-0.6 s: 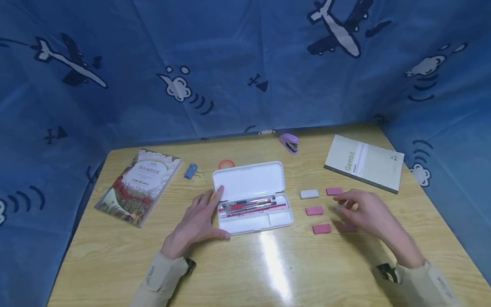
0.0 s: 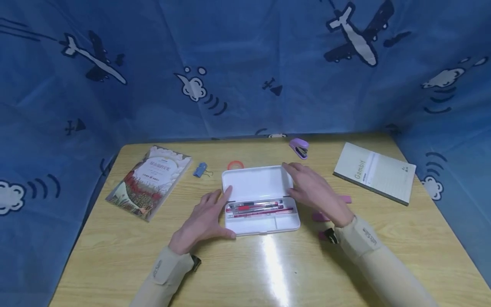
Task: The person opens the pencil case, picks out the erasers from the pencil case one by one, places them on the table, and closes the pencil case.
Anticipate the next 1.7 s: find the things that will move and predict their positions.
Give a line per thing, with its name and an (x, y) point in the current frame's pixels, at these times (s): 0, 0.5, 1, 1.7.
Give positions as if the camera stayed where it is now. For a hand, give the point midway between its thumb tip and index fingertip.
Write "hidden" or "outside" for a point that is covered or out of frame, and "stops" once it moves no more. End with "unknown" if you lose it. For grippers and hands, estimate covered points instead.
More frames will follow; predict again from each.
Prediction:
white plastic pencil case: (261, 206) (262, 210) (261, 216) (262, 216)
left hand: (235, 207) (238, 215) (222, 219) (234, 209)
right hand: (285, 175) (291, 184) (292, 218) (290, 220)

